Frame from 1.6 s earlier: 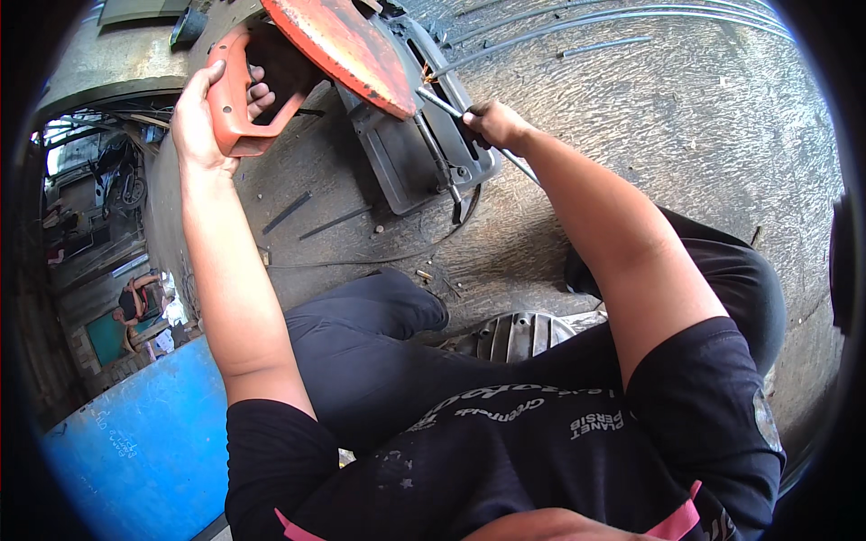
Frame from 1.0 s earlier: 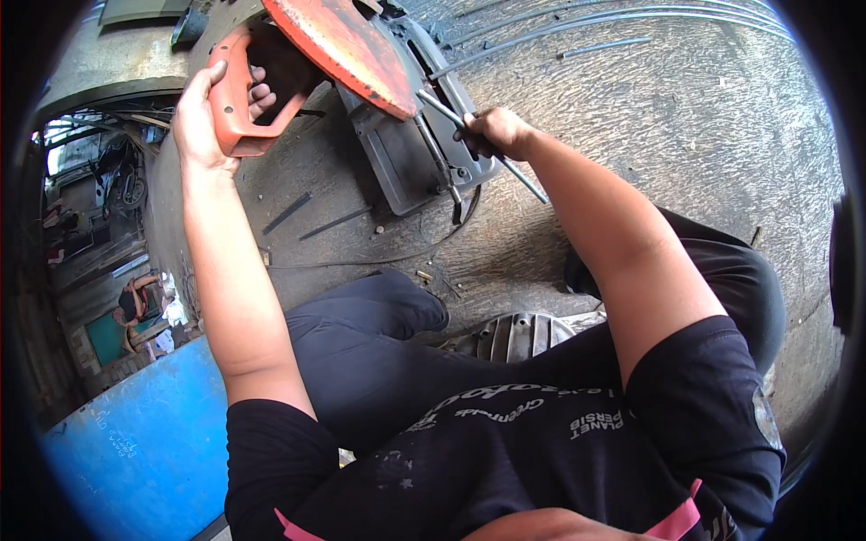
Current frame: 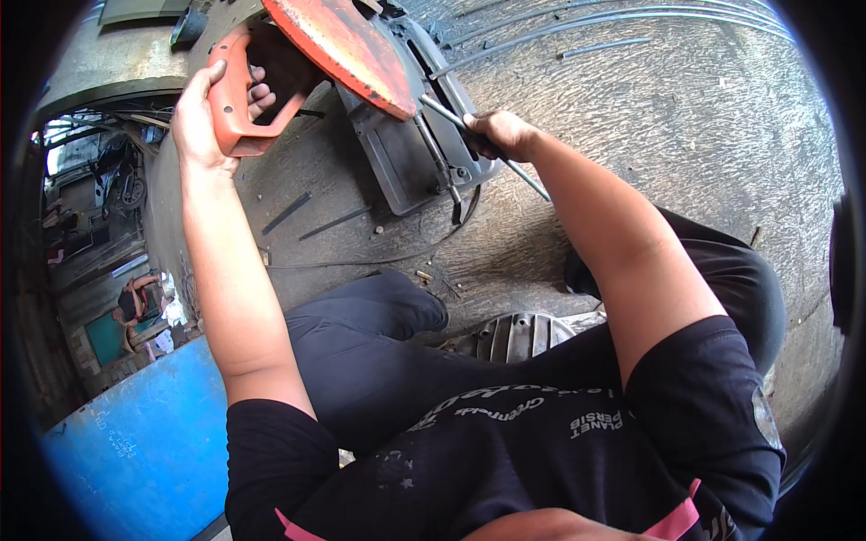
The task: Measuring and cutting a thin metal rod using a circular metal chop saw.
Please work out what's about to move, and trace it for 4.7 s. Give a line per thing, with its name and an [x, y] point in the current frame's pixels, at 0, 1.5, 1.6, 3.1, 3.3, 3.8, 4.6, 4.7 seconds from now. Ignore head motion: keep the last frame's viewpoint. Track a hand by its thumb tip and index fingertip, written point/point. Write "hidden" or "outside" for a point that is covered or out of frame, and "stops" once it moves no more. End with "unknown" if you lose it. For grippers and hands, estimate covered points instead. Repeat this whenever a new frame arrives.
short thin metal rod: [487, 143] [482, 109] [485, 108] hidden [29, 263] [38, 248] [55, 177] [62, 176]
left hand: [218, 65]/[245, 57] [217, 65]/[244, 58] [217, 65]/[245, 57] [45, 310]/[34, 253] [50, 304]/[47, 258] [59, 281]/[57, 256] [58, 261]/[63, 229] [57, 262]/[64, 230]
right hand: [463, 118]/[466, 139] [461, 113]/[474, 112] [462, 109]/[474, 109] unknown

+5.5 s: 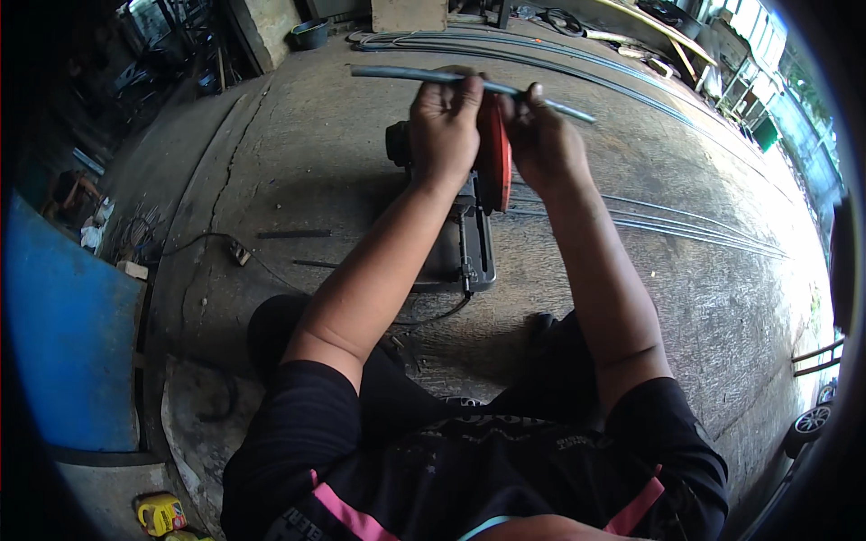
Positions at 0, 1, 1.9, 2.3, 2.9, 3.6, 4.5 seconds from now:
short thin metal rod: [483, 85] [519, 93] [542, 69] [519, 74] [523, 97] [543, 109] [570, 202]
left hand: [474, 77]/[476, 78] [517, 117]/[507, 115] [463, 71]/[368, 72] [440, 59]/[450, 61] [477, 85]/[489, 79] [535, 98]/[539, 100] [561, 186]/[562, 191]
right hand: [535, 87]/[517, 92] [515, 92]/[519, 94] [610, 74]/[589, 70] [593, 82]/[570, 76] [575, 95]/[558, 99] [588, 117]/[581, 142] [581, 212]/[583, 208]

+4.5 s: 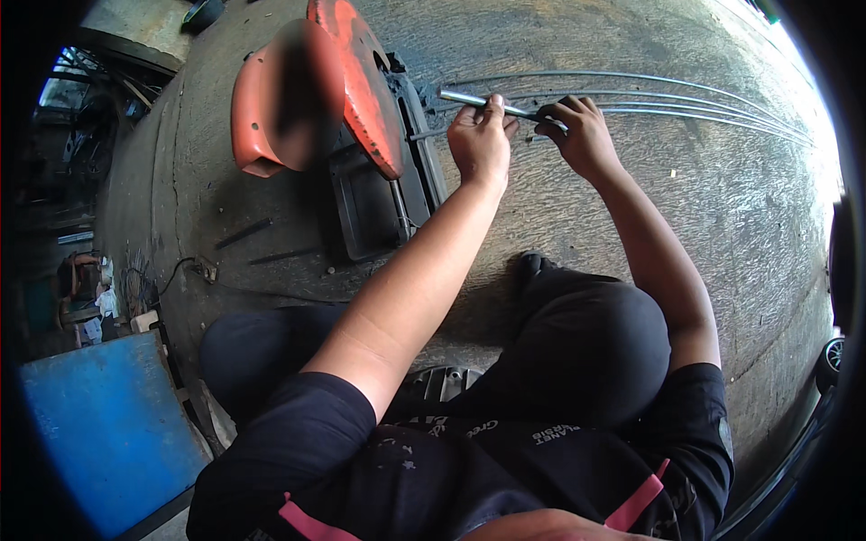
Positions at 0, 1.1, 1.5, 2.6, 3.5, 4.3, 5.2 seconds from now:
short thin metal rod: [521, 114] [499, 107] [484, 128] [470, 177] [468, 185] [467, 190] [459, 198]
left hand: [495, 96]/[502, 101] [491, 100]/[480, 94] [224, 22]/[190, 15] [261, 74]/[279, 83] [260, 74]/[276, 80] stops
right hand: [544, 124]/[547, 115] [502, 117]/[526, 129] [478, 139]/[491, 143] [463, 172]/[472, 192] [460, 182]/[463, 198] [457, 187]/[468, 206] [448, 191]/[457, 209]

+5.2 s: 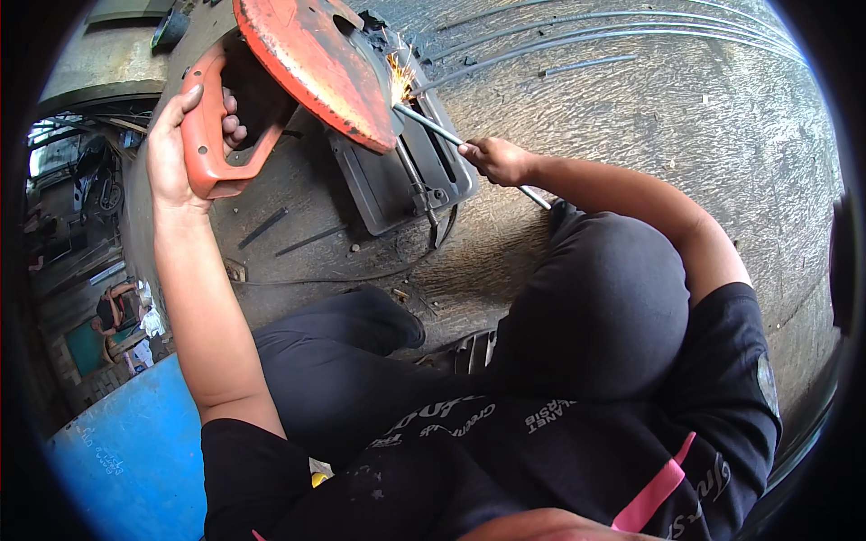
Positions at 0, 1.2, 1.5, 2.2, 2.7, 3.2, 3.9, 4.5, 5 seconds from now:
short thin metal rod: [474, 151] [463, 164] [462, 164] [461, 163] [460, 163] [460, 164] [462, 163] [460, 163] [469, 157]
right hand: [459, 147]/[474, 163] [449, 160]/[462, 178] [448, 160]/[462, 179] [448, 163]/[462, 178] [448, 163]/[458, 177] [448, 164]/[460, 179] [447, 168]/[459, 176] [451, 163]/[451, 179] [459, 147]/[457, 158]

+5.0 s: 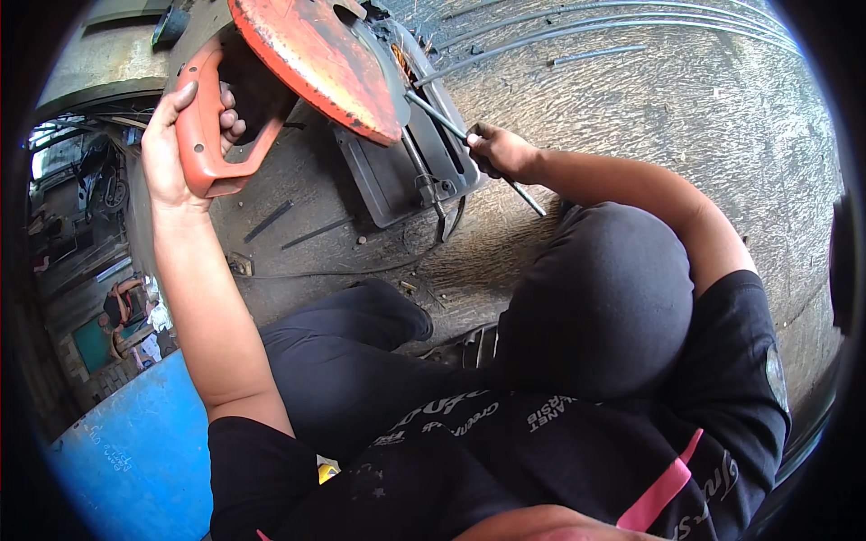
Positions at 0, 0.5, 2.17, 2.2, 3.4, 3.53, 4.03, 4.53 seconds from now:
short thin metal rod: [478, 147] [479, 147] [472, 151] [472, 151] [475, 153] [473, 155] [479, 151] [494, 77]
right hand: [467, 138]/[466, 148] [468, 140]/[466, 154] [464, 149]/[466, 157] [464, 149]/[466, 158] [466, 142]/[467, 163] [463, 146]/[465, 164] [465, 147]/[469, 154] [486, 75]/[495, 75]

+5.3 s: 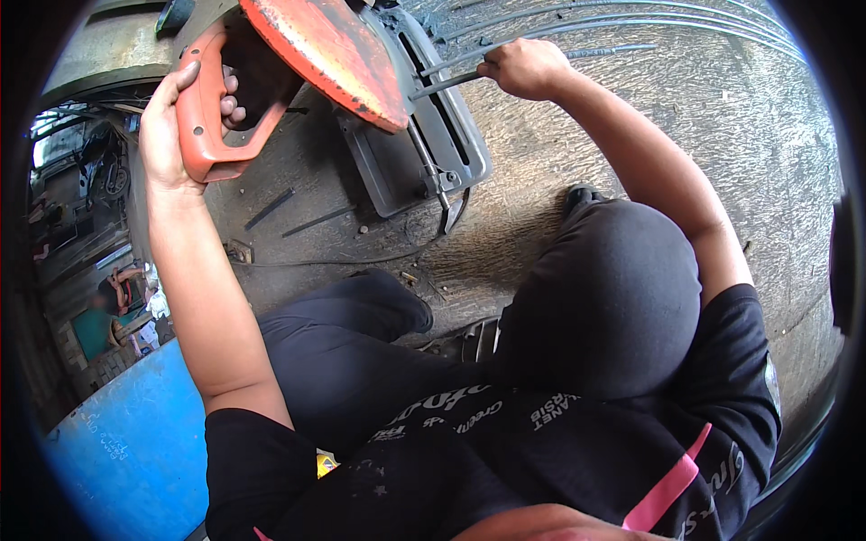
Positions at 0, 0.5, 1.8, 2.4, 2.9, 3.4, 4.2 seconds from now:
short thin metal rod: [492, 70] [489, 71] [487, 69] [488, 69] [491, 72] [494, 72] [501, 102]
right hand: [485, 67]/[497, 69] [481, 68]/[492, 69] [479, 66]/[492, 67] [479, 66]/[490, 67] [481, 69]/[491, 69] [486, 68]/[498, 70] [482, 100]/[489, 115]

